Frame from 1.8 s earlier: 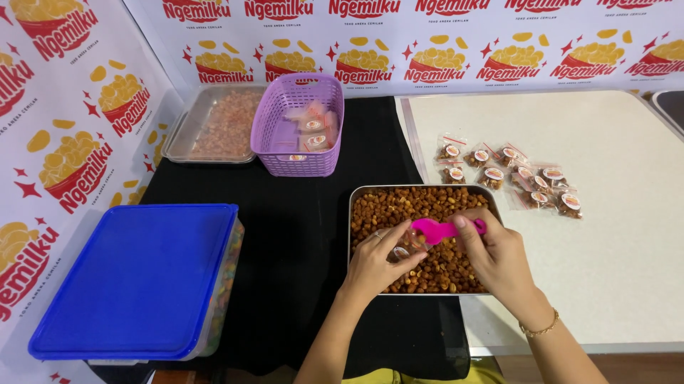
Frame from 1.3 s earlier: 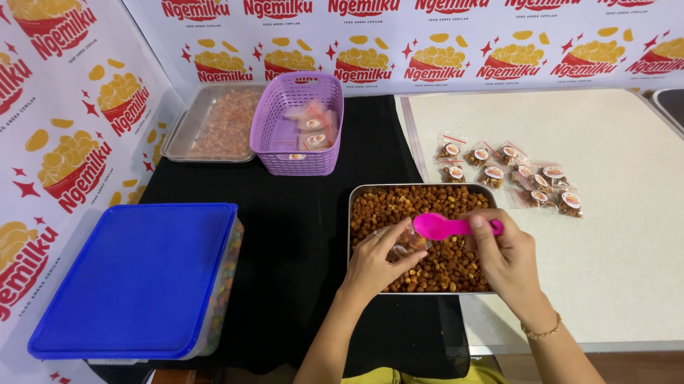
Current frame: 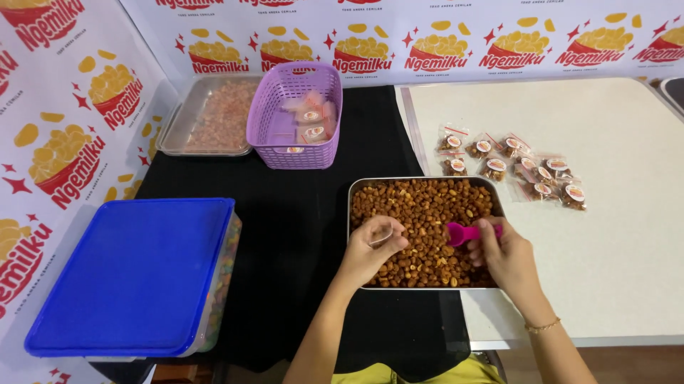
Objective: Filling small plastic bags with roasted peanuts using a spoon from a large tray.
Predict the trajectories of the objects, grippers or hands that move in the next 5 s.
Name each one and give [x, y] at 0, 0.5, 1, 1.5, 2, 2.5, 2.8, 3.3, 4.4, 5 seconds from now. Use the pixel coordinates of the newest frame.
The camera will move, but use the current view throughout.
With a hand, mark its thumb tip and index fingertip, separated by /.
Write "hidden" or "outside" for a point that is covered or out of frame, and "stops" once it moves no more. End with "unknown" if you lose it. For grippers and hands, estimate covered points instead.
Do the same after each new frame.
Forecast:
pink plastic spoon: [472, 233] [485, 223] [444, 230] [421, 228] [456, 222] [469, 248] [464, 246] [454, 242] stops
small clear zip bag: [383, 237] [385, 236] [398, 241] [399, 241] [367, 229] [382, 225] [426, 233] [429, 220] [430, 221] [428, 227]
left hand: [406, 239]/[400, 228] [412, 238]/[396, 234] [414, 243]/[403, 231] [414, 241]/[402, 228] [399, 231]/[390, 226] [382, 203]/[407, 197] [427, 213]/[456, 208] [424, 212]/[430, 202] [427, 220]/[430, 213] [423, 216]/[423, 208]
right hand: [483, 225]/[477, 229] [516, 210]/[501, 220] [471, 206]/[455, 217] [440, 207]/[435, 215] [483, 221]/[475, 217] [466, 271]/[472, 251] [433, 257]/[436, 222] [447, 216]/[443, 209] [435, 218]/[434, 205] [427, 220]/[425, 213]

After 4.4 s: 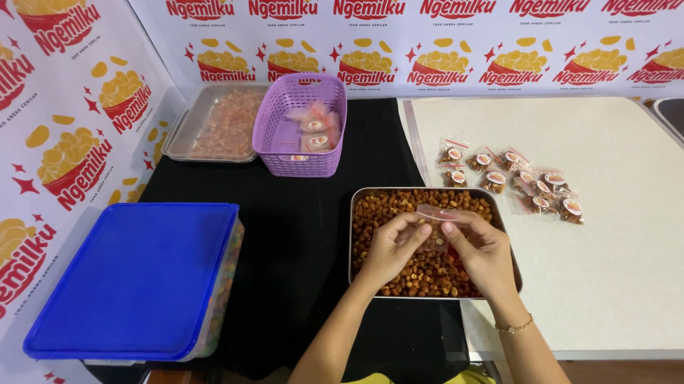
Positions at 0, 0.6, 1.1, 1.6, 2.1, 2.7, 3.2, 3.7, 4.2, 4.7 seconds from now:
small clear zip bag: [434, 229] [432, 236] [428, 235] [440, 226] [445, 228] [438, 247] [437, 246] [435, 251] stops
left hand: [431, 228]/[434, 222] [428, 225]/[427, 217] [426, 223]/[426, 218] [445, 248]/[439, 224] [441, 247]/[438, 239] [433, 233]/[433, 232] [433, 238]/[432, 235] [433, 240]/[432, 239] [438, 245]/[436, 243] [435, 244]/[433, 246]
right hand: [439, 226]/[439, 214] [431, 228]/[430, 221] [432, 231]/[432, 225] [441, 229]/[444, 219] [434, 235]/[441, 213] [435, 238]/[433, 229] [440, 241]/[436, 235] [447, 246]/[446, 241] [441, 250]/[438, 247] [439, 251]/[438, 249]

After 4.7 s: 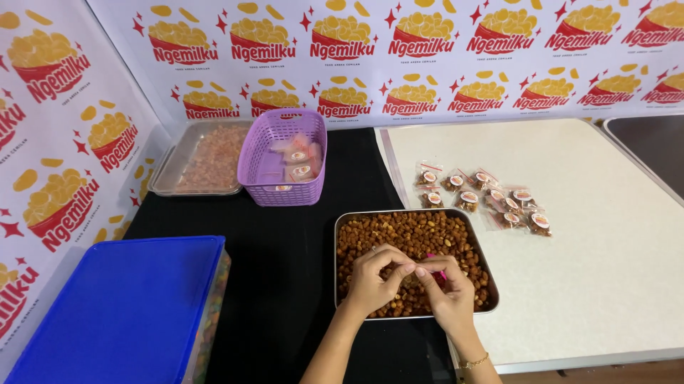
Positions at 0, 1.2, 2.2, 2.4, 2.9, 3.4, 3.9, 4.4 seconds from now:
small clear zip bag: [413, 276] [411, 271] [495, 217] [498, 208] [477, 211] stops
small clear zip bag: hidden hidden hidden hidden hidden hidden [303, 151] [403, 232]
left hand: [413, 264]/[411, 266] [404, 258]/[401, 262] [401, 250]/[408, 255] [402, 251]/[409, 252] [313, 162]/[317, 164] [306, 149]/[312, 162] [303, 145]/[307, 148] [398, 232]/[399, 232]
right hand: [418, 271]/[417, 269] [426, 269]/[426, 267] [486, 220]/[498, 213] [493, 212]/[495, 203] [476, 217]/[473, 199] [485, 225]/[481, 207] [492, 222]/[484, 208] [441, 243]/[430, 246]

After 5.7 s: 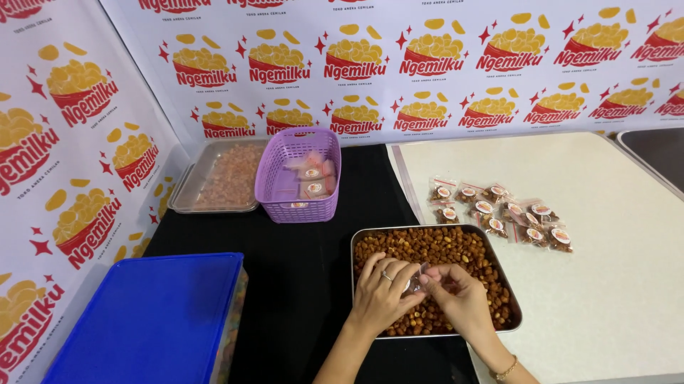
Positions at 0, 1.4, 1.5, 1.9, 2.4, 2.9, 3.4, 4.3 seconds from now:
pink plastic spoon: [464, 284] [464, 284] [464, 284] [464, 284] [464, 288] [464, 290] [456, 278] [465, 265]
small clear zip bag: [415, 279] [418, 311] [420, 313] [407, 290] [401, 295] [394, 280] stops
left hand: [423, 285]/[416, 267] [412, 291]/[411, 293] [411, 294]/[411, 295] [409, 297]/[423, 279] [417, 301]/[418, 290] [420, 299]/[402, 265] [409, 289]/[405, 270] [421, 308]/[403, 276]
right hand: [422, 281]/[424, 274] [426, 300]/[423, 304] [423, 311]/[419, 305] [407, 296]/[409, 292] [405, 308]/[400, 296] [471, 302]/[479, 307] [461, 279]/[463, 281] [485, 259]/[470, 260]

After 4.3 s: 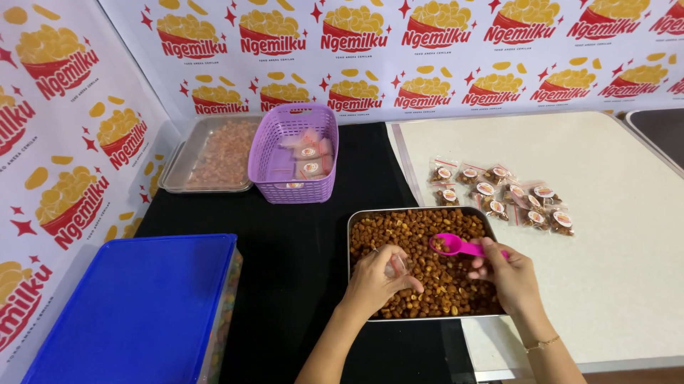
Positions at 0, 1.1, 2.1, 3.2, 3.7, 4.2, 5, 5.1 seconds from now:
pink plastic spoon: [466, 247] [430, 255] [473, 245] [441, 252] [461, 257] [492, 282] [480, 273] [483, 272]
small clear zip bag: [394, 267] [403, 264] [406, 266] [406, 266] [400, 262] [367, 263] [382, 262] [382, 263]
left hand: [420, 291]/[402, 259] [422, 278]/[408, 244] [428, 287]/[412, 247] [427, 287]/[412, 246] [423, 280]/[410, 244] [346, 242]/[390, 244] [401, 263]/[399, 250] [403, 264]/[398, 257]
right hand: [486, 242]/[471, 243] [433, 260]/[428, 246] [495, 233]/[482, 238] [447, 247]/[443, 246] [471, 267]/[466, 253] [498, 295]/[500, 284] [494, 271]/[484, 270] [500, 267]/[487, 269]

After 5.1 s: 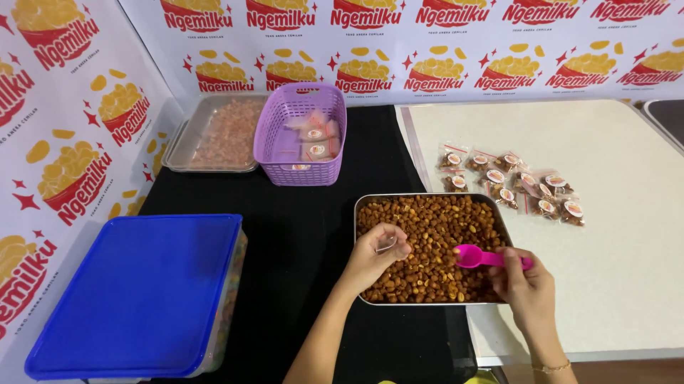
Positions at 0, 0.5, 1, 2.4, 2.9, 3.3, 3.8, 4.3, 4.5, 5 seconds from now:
pink plastic spoon: [489, 258] [489, 254] [448, 254] [489, 253] [499, 247] [475, 244] [445, 252] [472, 280] [472, 277] [476, 284]
small clear zip bag: [389, 245] [392, 252] [403, 257] [404, 251] [409, 250] [412, 253] [408, 254] [397, 247] [402, 250] [443, 217]
left hand: [410, 247]/[405, 241] [419, 260]/[409, 246] [419, 266]/[411, 248] [424, 262]/[412, 221] [427, 267]/[416, 229] [427, 270]/[421, 232] [427, 267]/[420, 228] [409, 248]/[413, 222] [403, 238]/[417, 220] [434, 223]/[438, 199]
right hand: [507, 253]/[493, 255] [512, 248]/[498, 250] [469, 242]/[456, 247] [509, 242]/[494, 249] [525, 237]/[510, 244] [499, 235]/[482, 239] [454, 263]/[447, 249] [469, 311]/[473, 283] [475, 295]/[477, 271] [443, 235]/[445, 212]

